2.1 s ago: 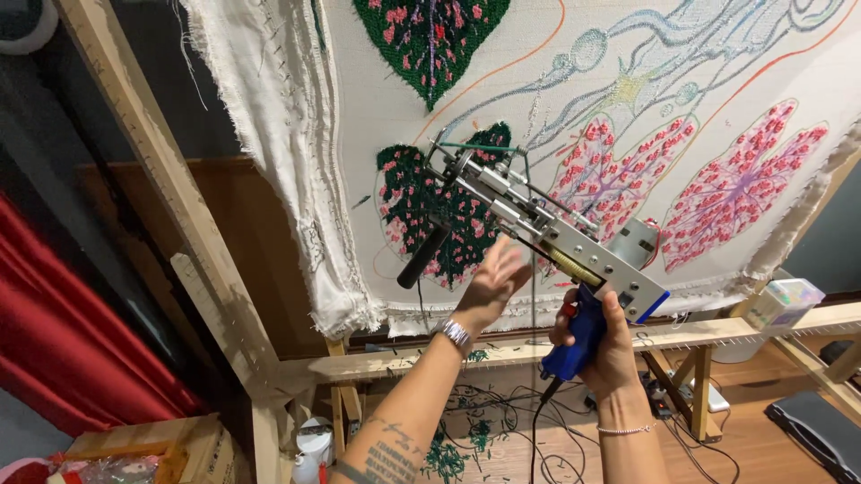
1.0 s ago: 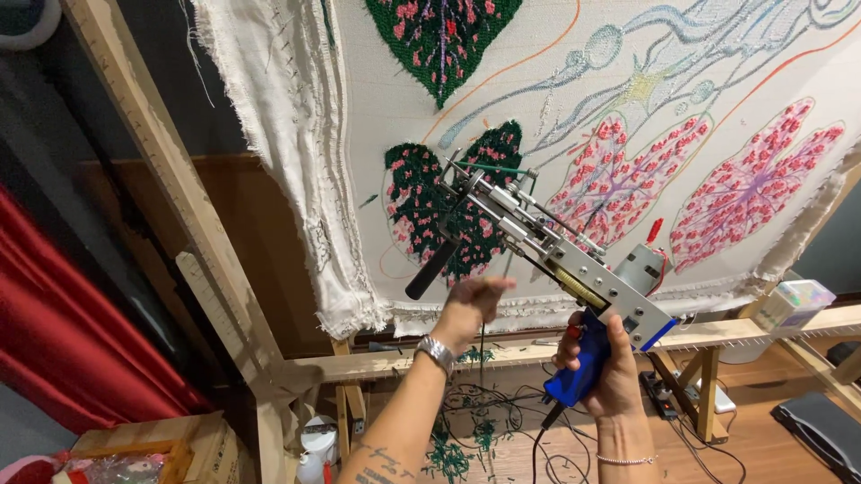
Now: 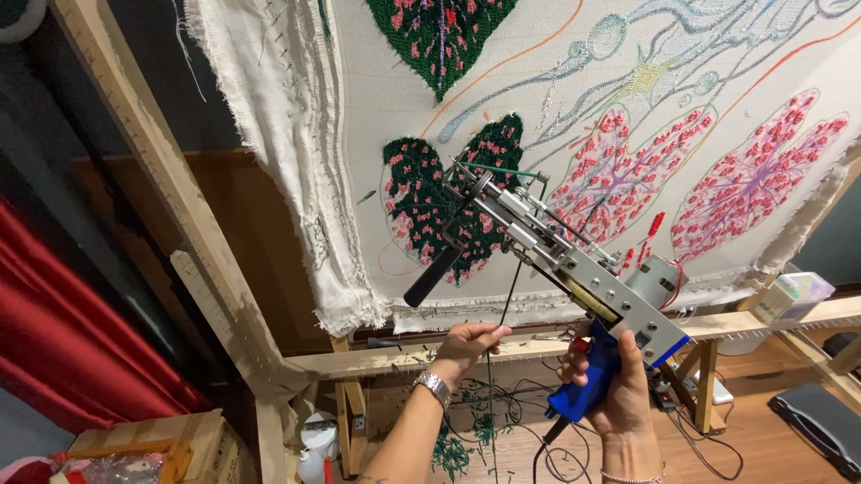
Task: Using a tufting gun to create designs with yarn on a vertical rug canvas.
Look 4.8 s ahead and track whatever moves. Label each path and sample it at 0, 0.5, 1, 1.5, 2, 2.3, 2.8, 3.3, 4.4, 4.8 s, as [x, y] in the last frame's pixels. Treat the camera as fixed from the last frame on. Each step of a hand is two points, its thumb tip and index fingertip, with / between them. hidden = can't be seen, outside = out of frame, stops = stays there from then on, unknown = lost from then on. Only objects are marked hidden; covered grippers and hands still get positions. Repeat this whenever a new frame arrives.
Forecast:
silver and blue tufting gun: [572, 269] [569, 268] [567, 268] [528, 251] [490, 269] [498, 258] [499, 237] [475, 222] [497, 241] [491, 236]
dark green yarn strand: [499, 329] [502, 333] [506, 334] [474, 318] [437, 313] [448, 304] [463, 288] [432, 279] [449, 287] [446, 285]
left hand: [502, 330]/[509, 332] [506, 339]/[509, 345] [502, 334]/[507, 329] [440, 287]/[443, 292] [434, 290]/[422, 305] [437, 276]/[418, 292] [424, 248]/[419, 253] [408, 237]/[404, 243] [428, 252]/[419, 248] [424, 248]/[417, 248]
right hand: [634, 335]/[582, 334] [632, 334]/[582, 333] [632, 333]/[583, 332] [572, 295]/[567, 290] [512, 322]/[519, 326] [515, 312]/[516, 305] [509, 288]/[506, 278] [483, 276]/[484, 266] [506, 295]/[510, 283] [499, 291]/[504, 280]

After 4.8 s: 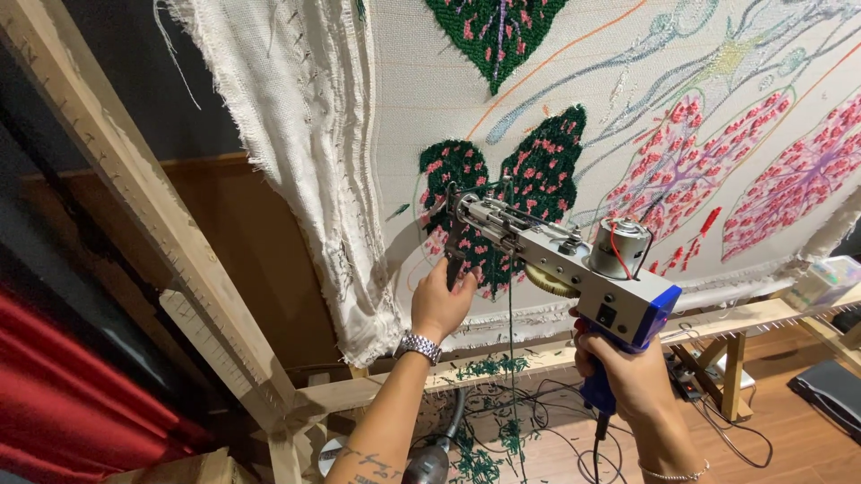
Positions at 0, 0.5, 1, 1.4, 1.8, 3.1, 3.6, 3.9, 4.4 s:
silver and blue tufting gun: [562, 263] [533, 245] [522, 243] [525, 242] [563, 251] [605, 274] [609, 276] [611, 279] [612, 282]
dark green yarn strand: [511, 325] [502, 316] [492, 312] [489, 280] [506, 314] [541, 320] [540, 322] [548, 324] [547, 328]
left hand: [473, 274]/[461, 272] [457, 246]/[454, 263] [448, 241]/[454, 240] [452, 234]/[451, 251] [498, 257]/[499, 248] [452, 206]/[459, 214] [441, 189]/[438, 184] [442, 184]/[440, 184] [432, 191]/[433, 186]
right hand: [584, 336]/[584, 320] [552, 315]/[552, 303] [533, 314]/[531, 300] [537, 310]/[538, 296] [584, 325]/[587, 309] [623, 352]/[620, 322] [626, 356]/[622, 324] [629, 360]/[631, 336] [629, 364]/[628, 337]

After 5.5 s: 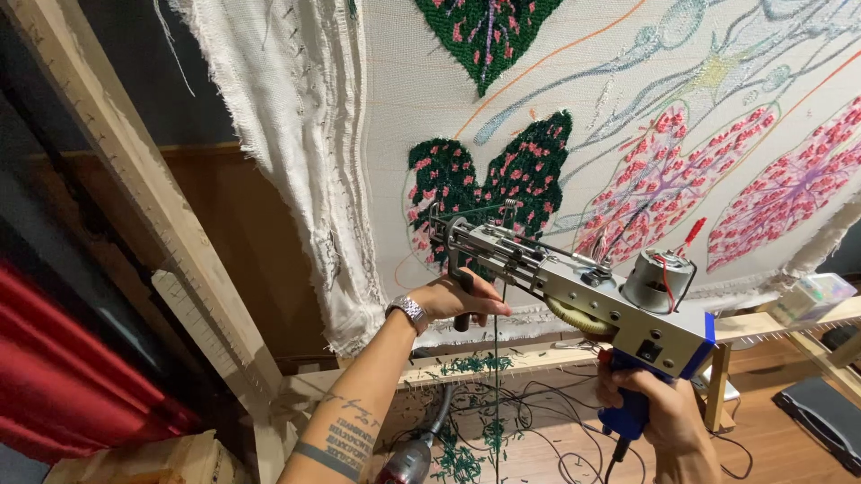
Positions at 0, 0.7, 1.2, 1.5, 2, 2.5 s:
silver and blue tufting gun: [579, 292] [560, 277] [535, 261] [533, 259] [506, 254] [497, 251]
dark green yarn strand: [496, 336] [509, 333] [486, 322] [493, 323] [480, 318] [472, 311]
left hand: [504, 309]/[506, 311] [487, 268]/[490, 270] [484, 261]/[465, 273] [485, 259]/[470, 275] [466, 253]/[453, 259] [453, 241]/[447, 246]
right hand: [622, 377]/[611, 362] [585, 352]/[584, 333] [558, 328]/[557, 309] [555, 328]/[558, 311] [521, 321]/[522, 314] [507, 316]/[506, 304]

